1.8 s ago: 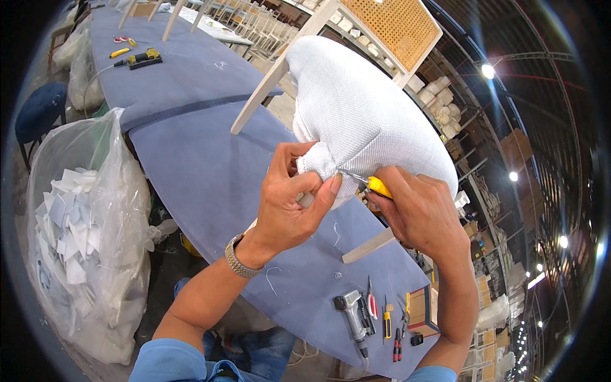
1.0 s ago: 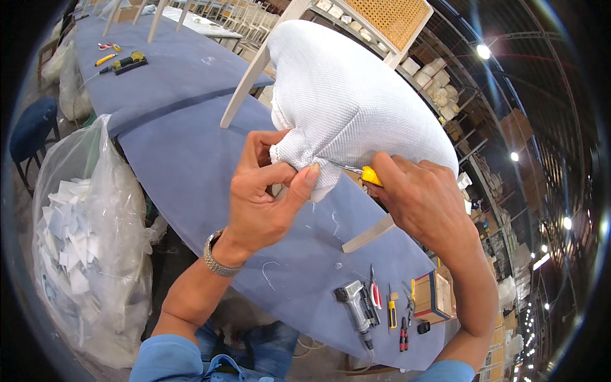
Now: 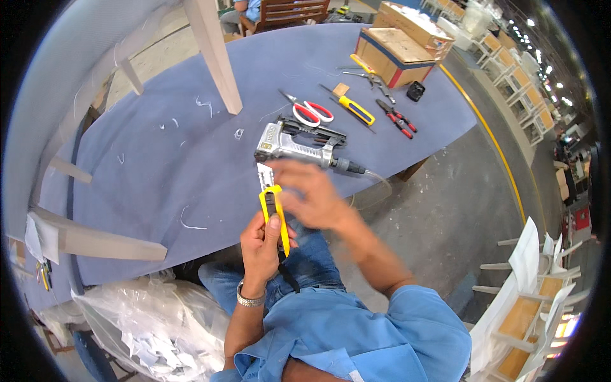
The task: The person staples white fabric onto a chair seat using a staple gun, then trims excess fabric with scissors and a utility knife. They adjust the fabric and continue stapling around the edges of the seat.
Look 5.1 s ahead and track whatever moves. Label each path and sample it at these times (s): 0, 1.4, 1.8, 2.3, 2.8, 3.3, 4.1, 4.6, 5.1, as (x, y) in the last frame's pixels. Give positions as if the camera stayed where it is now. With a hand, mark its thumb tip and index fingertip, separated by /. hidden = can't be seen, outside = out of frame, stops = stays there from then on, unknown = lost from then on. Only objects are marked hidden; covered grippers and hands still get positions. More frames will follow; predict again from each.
yellow utility knife: (273, 212) (231, 274) (283, 244) (352, 74) (408, 27) (381, 67) (407, 70) (385, 81) (336, 117)
red and black pliers: (396, 117) (326, 168) (356, 127) (364, 109) stops
black knife end cap: hidden hidden hidden hidden hidden (400, 121) (383, 108) stops
left hand: (278, 220)/(286, 211) (222, 268)/(236, 262) (281, 245)/(277, 227) (319, 68)/(307, 65) (357, 2)/(363, 17) (352, 44)/(370, 59) (403, 70)/(388, 62) (359, 62)/(358, 66) (323, 100)/(303, 103)
right hand: (277, 197)/(271, 182) (322, 181)/(324, 157) (354, 137)/(358, 123) (354, 112)/(337, 120) (402, 62)/(404, 85) (391, 114)/(394, 123) (393, 61)/(378, 80) (400, 99)/(384, 104) (378, 105)/(376, 107)

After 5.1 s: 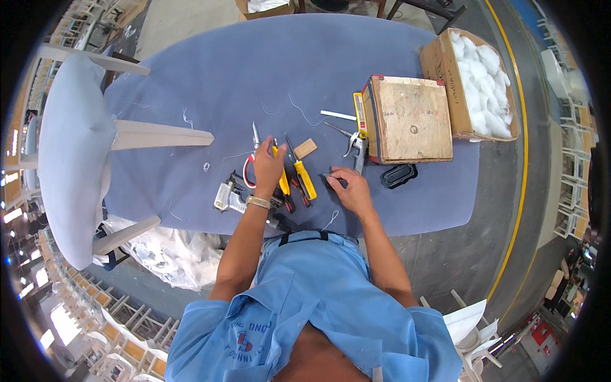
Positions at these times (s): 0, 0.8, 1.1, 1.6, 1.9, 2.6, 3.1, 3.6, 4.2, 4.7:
yellow utility knife: (282, 176) (288, 160) stops
yellow spare blade case: (360, 113) (360, 115) (304, 126) (298, 196) (301, 200) (316, 226) (304, 227) (302, 212) (294, 218) (289, 223)
short worn blade: (327, 175) (396, 193) (446, 163) (437, 109) hidden hidden hidden hidden hidden hidden
left hand: (284, 146)/(269, 138) (360, 107)/(354, 91) (290, 119)/(286, 107) (275, 199)/(277, 194) (271, 202)/(275, 194) (322, 234)/(316, 215) (310, 236)/(302, 215) (301, 221)/(301, 204) (299, 230)/(300, 211) (304, 226)/(294, 216)
right hand: (332, 176)/(333, 173) (399, 191)/(397, 190) (446, 167)/(442, 165) (444, 117)/(444, 111) (425, 89)/(427, 81) (338, 184)/(321, 177) (326, 214)/(313, 194) (319, 193)/(308, 195) (322, 206)/(319, 211) (315, 219)/(320, 217)

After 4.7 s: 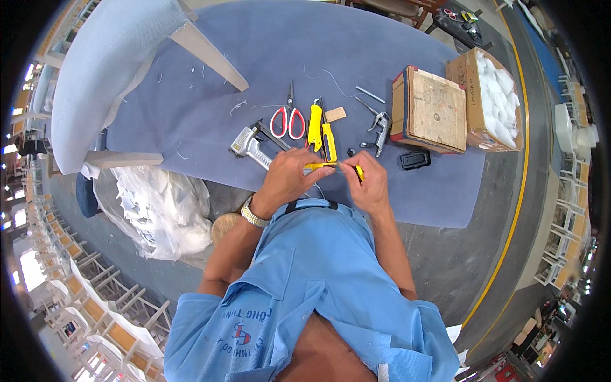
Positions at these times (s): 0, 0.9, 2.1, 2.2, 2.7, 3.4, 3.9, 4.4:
yellow spare blade case: (316, 165) (312, 171) (348, 180) (347, 180) (345, 170) (349, 173) (305, 157) (308, 154)
long snap-off blade: hidden (330, 172) (351, 149) (360, 146) (341, 159) (344, 159) (361, 179) (358, 180)
left hand: (329, 174)/(319, 164) (330, 181)/(322, 169) (349, 194)/(350, 176) (348, 192)/(349, 172) (348, 186)/(345, 165) (348, 185)/(350, 163) (310, 165)/(305, 154) (316, 161)/(310, 145)
right hand: (343, 166)/(348, 166) (336, 173)/(341, 172) (382, 142)/(369, 145) (391, 141)/(377, 142) (374, 141)/(360, 143) (373, 141)/(360, 143) (379, 172)/(376, 178) (369, 154)/(372, 145)

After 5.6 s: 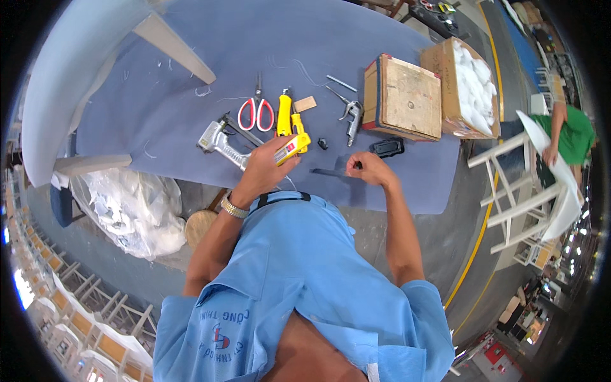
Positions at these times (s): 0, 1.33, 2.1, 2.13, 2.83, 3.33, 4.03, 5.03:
yellow utility knife: (284, 114) (284, 114) (284, 114) (284, 114) (286, 119) (277, 116) (262, 122) (271, 128)
yellow spare blade case: (291, 148) (258, 136) (265, 147) (265, 146) (284, 104) (257, 108) (236, 127) (244, 131)
long snap-off blade: (330, 173) (297, 150) (294, 165) (295, 165) (338, 151) (340, 146) (310, 147) (301, 146)
black knife slider: (358, 165) (322, 159) (314, 168) (316, 168) (340, 175) (356, 180) hidden hidden
left hand: (299, 161)/(295, 139) (279, 150)/(277, 127) (275, 159)/(275, 134) (276, 160)/(277, 135) (287, 113)/(276, 101) (270, 104)/(273, 96) (253, 115)/(254, 97) (262, 119)/(264, 102)
right hand: (349, 175)/(352, 171) (323, 155)/(316, 157) (312, 172)/(309, 177) (310, 172)/(309, 178) (353, 162)/(348, 174) (355, 159)/(347, 172) (328, 158)/(324, 170) (318, 157)/(315, 169)

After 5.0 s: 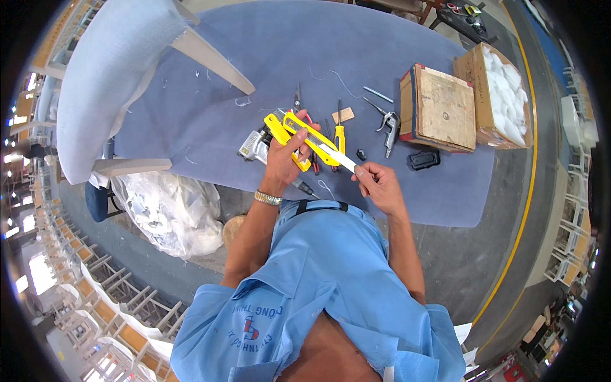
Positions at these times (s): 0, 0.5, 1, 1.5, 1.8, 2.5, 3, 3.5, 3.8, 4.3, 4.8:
yellow utility knife: (311, 139) (321, 149) (324, 150) (319, 146) (321, 148) (324, 154) (324, 164) (306, 144) (300, 140) (307, 142) (327, 144)
yellow spare blade case: (285, 141) (294, 148) (301, 150) (295, 149) (297, 150) (299, 154) (301, 161) (286, 150) (281, 150) (288, 149) (310, 151)
black knife end cap: (361, 155) (361, 155) (361, 155) (361, 155) (361, 155) (361, 155) (361, 155) (359, 152) (359, 151) (353, 146) (367, 134)
left hand: (302, 131)/(304, 114) (312, 140)/(313, 121) (322, 146)/(321, 124) (319, 146)/(316, 120) (320, 148)/(317, 121) (324, 154)/(321, 125) (325, 162)/(325, 141) (297, 136)/(302, 124) (289, 132)/(294, 120) (297, 136)/(303, 121) (326, 137)/(324, 116)
right hand: (357, 169)/(354, 180) (349, 191)/(343, 179) (345, 188)/(349, 184) (346, 185)/(350, 184) (346, 188)/(351, 184) (347, 192)/(351, 185) (332, 187)/(332, 182) (355, 159)/(365, 153) (354, 157)/(361, 151) (354, 150)/(353, 139) (359, 138)/(366, 131)

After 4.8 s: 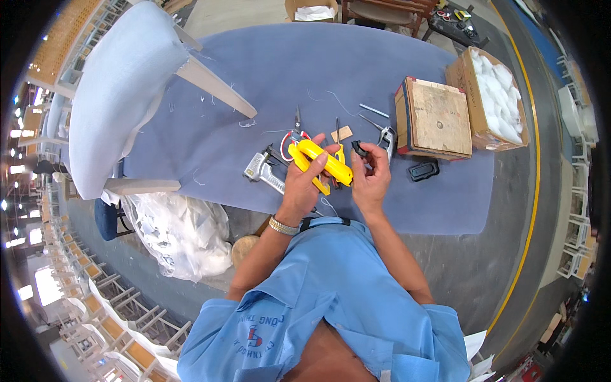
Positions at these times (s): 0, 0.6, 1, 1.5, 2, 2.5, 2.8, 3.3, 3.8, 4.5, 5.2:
yellow utility knife: (325, 161) (309, 149) (317, 154) (319, 156) (315, 161) (272, 211) (272, 268) (328, 272) (400, 220) (374, 180) (386, 176)
yellow spare blade case: (308, 169) (287, 165) (294, 169) (297, 169) (290, 176) (258, 236) (271, 280) (319, 275) (343, 243) (367, 214) (440, 175)
black knife end cap: (360, 149) (349, 160) (352, 158) (354, 161) hidden hidden hidden hidden hidden hidden hidden
left hand: (323, 155)/(320, 135) (291, 146)/(295, 130) (299, 150)/(304, 135) (305, 154)/(309, 138) (303, 162)/(303, 147) (260, 225)/(259, 207) (266, 270)/(266, 258) (329, 279)/(322, 262) (346, 235)/(350, 226) (373, 201)/(371, 194) (428, 163)/(416, 151)
right hand: (355, 154)/(361, 147) (351, 164)/(347, 155) (352, 161)/(352, 147) (354, 162)/(345, 149) (345, 167)/(340, 158) (293, 208)/(298, 205) (287, 273)/(276, 259) (331, 286)/(328, 269) (396, 225)/(389, 216) (380, 194)/(382, 176) (438, 186)/(434, 177)

